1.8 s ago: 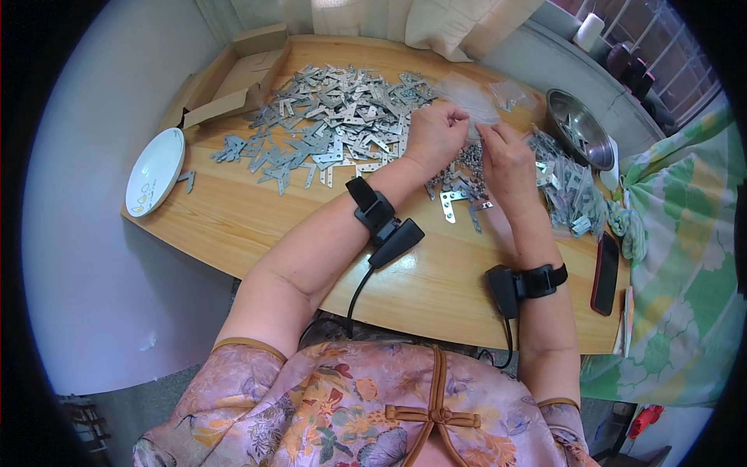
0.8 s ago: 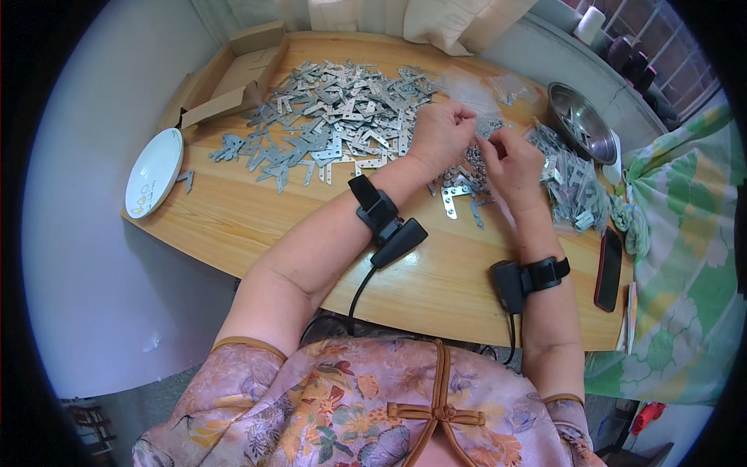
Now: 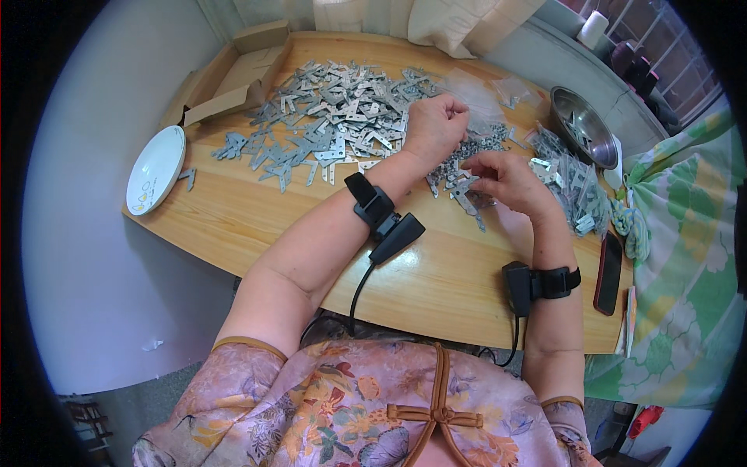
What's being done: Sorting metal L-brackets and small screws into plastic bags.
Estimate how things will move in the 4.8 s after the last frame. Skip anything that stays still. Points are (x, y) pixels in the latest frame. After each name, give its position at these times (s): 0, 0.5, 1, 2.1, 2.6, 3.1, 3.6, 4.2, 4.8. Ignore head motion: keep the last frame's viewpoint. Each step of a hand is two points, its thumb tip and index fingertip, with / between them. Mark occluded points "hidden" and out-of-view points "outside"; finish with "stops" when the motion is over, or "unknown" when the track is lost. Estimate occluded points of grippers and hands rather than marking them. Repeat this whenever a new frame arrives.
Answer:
small clear zip bag: (465, 140) (471, 141) (477, 143) (467, 138) (467, 137) (471, 139) (480, 144) (473, 143) (467, 138)
metal L-bracket: (462, 194) (498, 127) (483, 131) hidden hidden hidden hidden hidden hidden
metal L-bracket: hidden (458, 186) (458, 186) (458, 187) (473, 180) (486, 134) (487, 134) hidden hidden
left hand: (468, 114)/(468, 112) (472, 119)/(470, 115) (474, 121)/(474, 120) (469, 115)/(468, 113) (469, 115)/(468, 113) (472, 119)/(471, 117) (479, 126)/(480, 126) (472, 118)/(471, 118) (470, 116)/(469, 115)
right hand: (472, 186)/(471, 174) (508, 143)/(511, 133) (494, 139)/(492, 137) (474, 189)/(473, 182) (485, 178)/(475, 167) (506, 141)/(509, 138) (495, 139)/(499, 139) (491, 153)/(493, 148) (471, 178)/(466, 173)

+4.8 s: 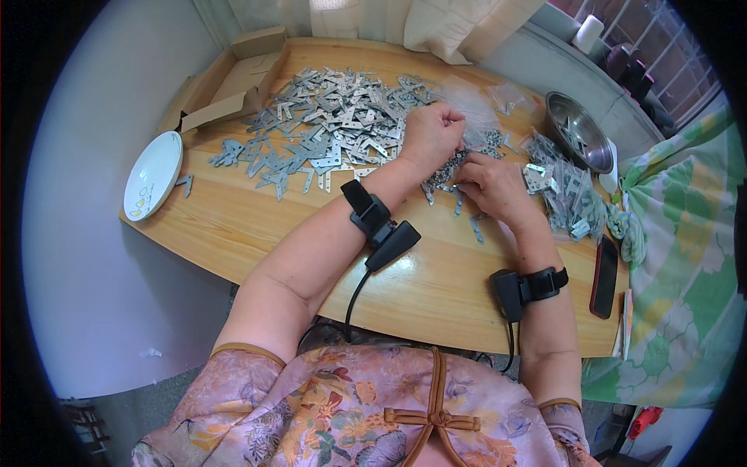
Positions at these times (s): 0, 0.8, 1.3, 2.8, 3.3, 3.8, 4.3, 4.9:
small clear zip bag: (462, 145) (464, 146) (468, 148) (463, 146) (467, 148) stops
metal L-bracket: (455, 183) (477, 146) (480, 139) hidden hidden hidden hidden hidden
metal L-bracket: (459, 200) (459, 200) (459, 200) (466, 196) (479, 137) (485, 135) hidden hidden
left hand: (465, 123)/(464, 122) (463, 124)/(461, 120) (467, 127)/(466, 124) (464, 123)/(463, 120) (467, 125)/(466, 123) (475, 134)/(475, 134) stops
right hand: (466, 185)/(462, 180) (496, 149)/(497, 138) (498, 145)/(497, 139) (467, 188)/(464, 180) (493, 144)/(499, 141) (487, 149)/(489, 144) stops

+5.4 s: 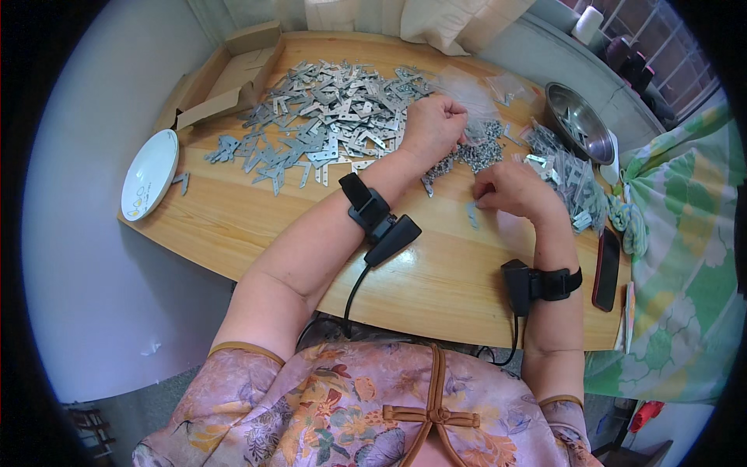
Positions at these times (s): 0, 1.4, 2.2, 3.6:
small clear zip bag: (465, 138) (468, 139) (472, 148) (463, 165)
metal L-bracket: (472, 209) (480, 132) hidden hidden
left hand: (468, 117)/(468, 117) (470, 119)/(468, 118) (475, 125)/(475, 126) (473, 142)/(467, 145)
right hand: (483, 204)/(484, 197) (491, 137)/(494, 131) (480, 141)/(482, 137) (487, 163)/(494, 163)

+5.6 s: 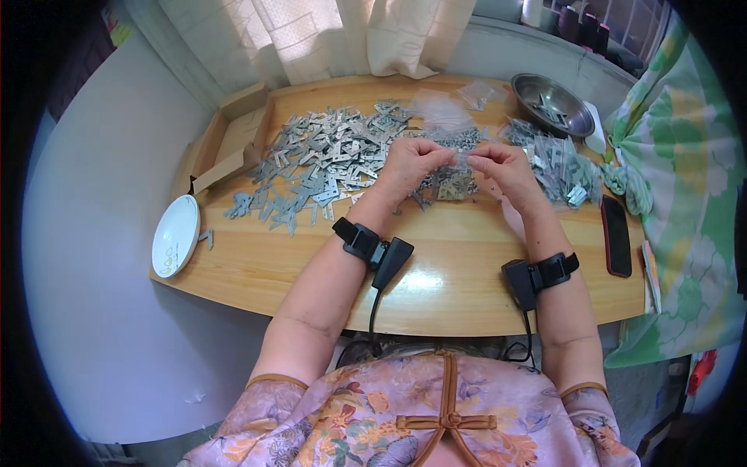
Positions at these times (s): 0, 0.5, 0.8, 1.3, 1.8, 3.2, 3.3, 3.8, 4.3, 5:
small clear zip bag: (455, 177) (457, 178) (457, 177) (459, 177) (458, 178) (455, 178) (455, 178) (456, 178) (457, 176) (525, 122)
left hand: (452, 153)/(451, 160) (452, 156)/(449, 158) (451, 154)/(448, 158) (450, 153)/(449, 157) (452, 157)/(449, 158) (455, 158)/(453, 156) (454, 157)/(453, 155) (450, 155)/(448, 154) (449, 155)/(448, 155) (430, 132)/(441, 147)
right hand: (470, 162)/(469, 159) (468, 159)/(472, 162) (467, 157)/(469, 160) (466, 157)/(465, 159) (460, 158)/(460, 159) (462, 160)/(461, 159) (464, 159)/(463, 158) (462, 157)/(461, 159) (468, 159)/(470, 160) (545, 122)/(542, 122)

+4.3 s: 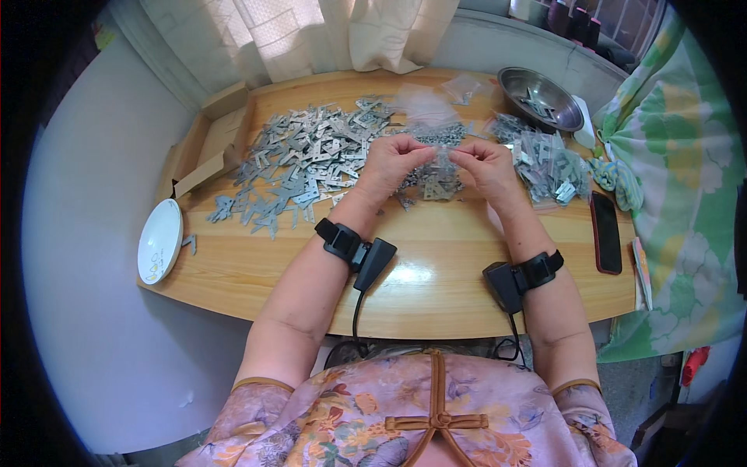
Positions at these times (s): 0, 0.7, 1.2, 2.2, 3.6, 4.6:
small clear zip bag: (440, 174) (512, 117) (544, 150) hidden hidden hidden
metal L-bracket: hidden hidden hidden (334, 145) (310, 129) (432, 162)
left hand: (432, 152)/(431, 152) (412, 129)/(423, 144) (405, 127)/(413, 141) (325, 157)/(334, 141) (314, 127)/(312, 121) (440, 144)/(450, 128)
right hand: (451, 156)/(454, 157) (532, 117)/(529, 117) (563, 137)/(571, 133) (470, 152)/(471, 150) (459, 163)/(462, 164) (453, 157)/(449, 168)

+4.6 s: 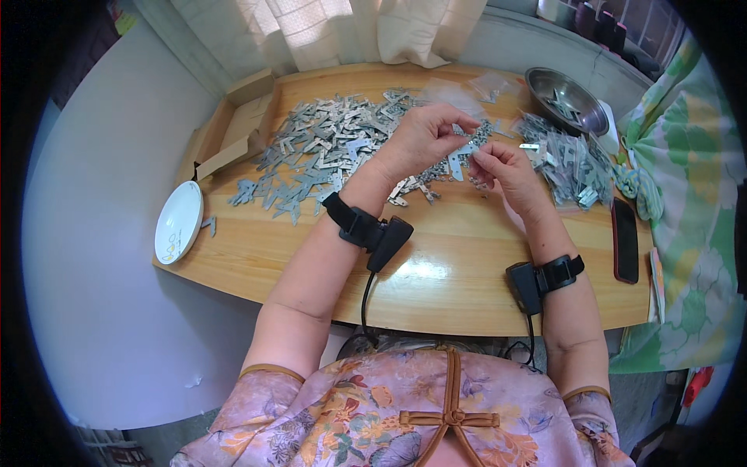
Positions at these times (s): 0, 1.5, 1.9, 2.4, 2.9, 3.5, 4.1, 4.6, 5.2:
metal L-bracket: (458, 156) (437, 159) (440, 158) (439, 157) (443, 159) (447, 162) stops
small screw: hidden (467, 173) (465, 157) stops
left hand: (467, 139)/(477, 124) (452, 139)/(449, 157) (452, 141)/(456, 153) (448, 138)/(452, 138) (453, 142)/(458, 140) (458, 145)/(463, 146) (458, 143)/(466, 146) stops
right hand: (478, 153)/(475, 164) (473, 169)/(472, 167) (471, 160)/(469, 157) stops

